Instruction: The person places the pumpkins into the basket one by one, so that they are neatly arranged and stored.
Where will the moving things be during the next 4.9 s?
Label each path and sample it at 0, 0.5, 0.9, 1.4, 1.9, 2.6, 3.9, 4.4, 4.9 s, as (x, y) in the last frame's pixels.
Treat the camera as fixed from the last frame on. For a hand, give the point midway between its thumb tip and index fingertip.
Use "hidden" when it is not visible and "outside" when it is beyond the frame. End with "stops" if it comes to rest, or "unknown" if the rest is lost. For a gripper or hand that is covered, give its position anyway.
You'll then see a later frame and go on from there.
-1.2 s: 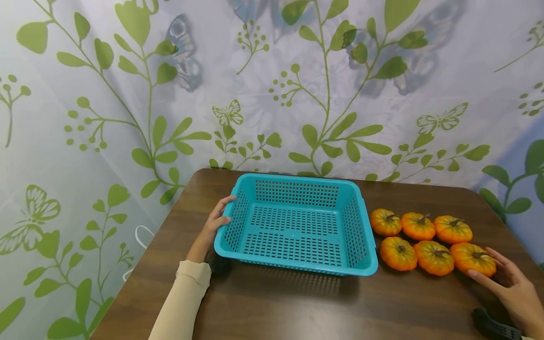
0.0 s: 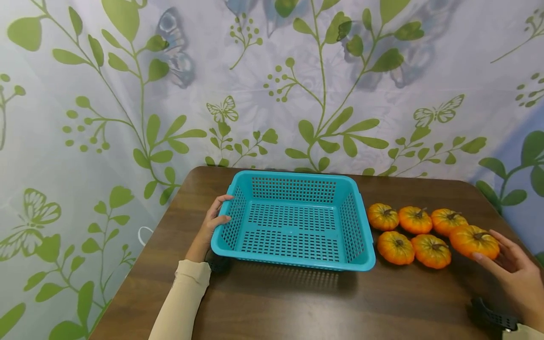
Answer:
small orange pumpkin: (473, 243) (461, 234) (446, 227) (426, 222) (403, 217) (373, 214) (335, 207) (322, 203) (308, 196)
right hand: (490, 240) (476, 233) (459, 225) (439, 220) (417, 218) (385, 213) (345, 204) (332, 199) (317, 192)

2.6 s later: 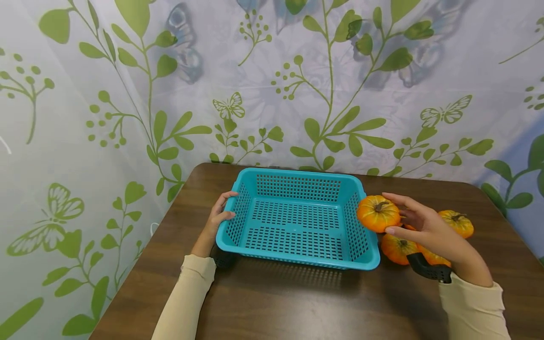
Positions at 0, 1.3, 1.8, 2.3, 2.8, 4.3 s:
small orange pumpkin: (378, 213) (341, 205) (327, 200) (313, 193) (300, 193) (271, 198)
right hand: (390, 213) (351, 203) (337, 198) (322, 191) (309, 191) (278, 196)

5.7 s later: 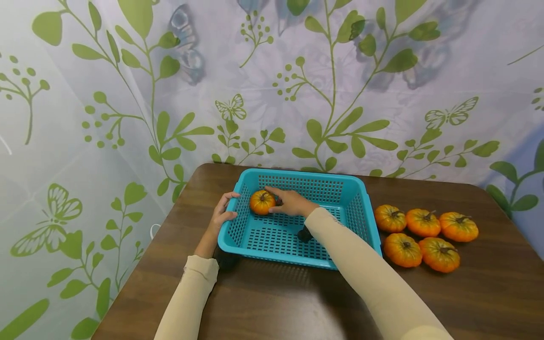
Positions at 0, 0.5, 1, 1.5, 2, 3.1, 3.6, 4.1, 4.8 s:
right hand: (271, 199) (274, 198) (278, 192) (277, 185) (280, 178) (308, 179) (324, 184) (342, 191) (367, 201)

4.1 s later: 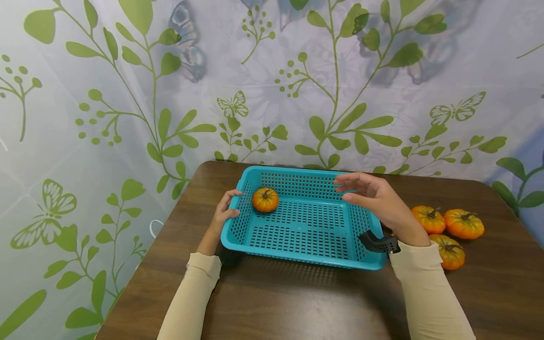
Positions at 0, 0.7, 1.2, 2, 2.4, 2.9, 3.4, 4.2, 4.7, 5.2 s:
right hand: (345, 189) (371, 198) (383, 207) (415, 220) (433, 225) (450, 230) (455, 240) (451, 250) (452, 250) (461, 246)

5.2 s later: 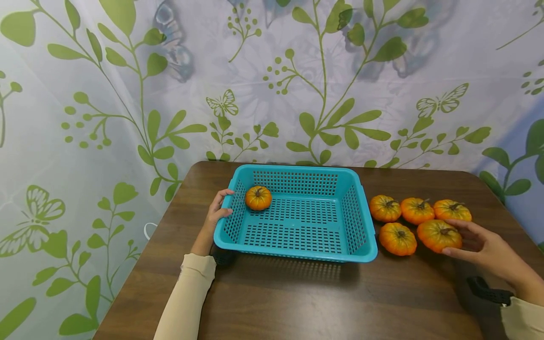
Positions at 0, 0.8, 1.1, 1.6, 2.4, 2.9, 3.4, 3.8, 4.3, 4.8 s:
small orange-green pumpkin: (439, 236) (431, 226) (424, 222) (410, 217) (383, 209) (366, 207) (347, 207) (337, 203) (325, 197) (314, 196)
right hand: (449, 235) (440, 224) (433, 220) (422, 215) (395, 209) (378, 206) (358, 205) (347, 200) (333, 195) (321, 193)

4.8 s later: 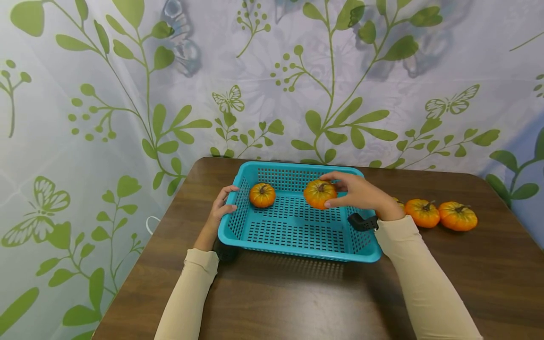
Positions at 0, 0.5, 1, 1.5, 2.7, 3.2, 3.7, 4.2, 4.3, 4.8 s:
small orange-green pumpkin: (320, 195) (311, 192) (302, 190) (294, 190) (290, 197) stops
right hand: (327, 192) (317, 191) (308, 187) (300, 188) (295, 196) (295, 195) (297, 192) (298, 186) (298, 186) (302, 182)

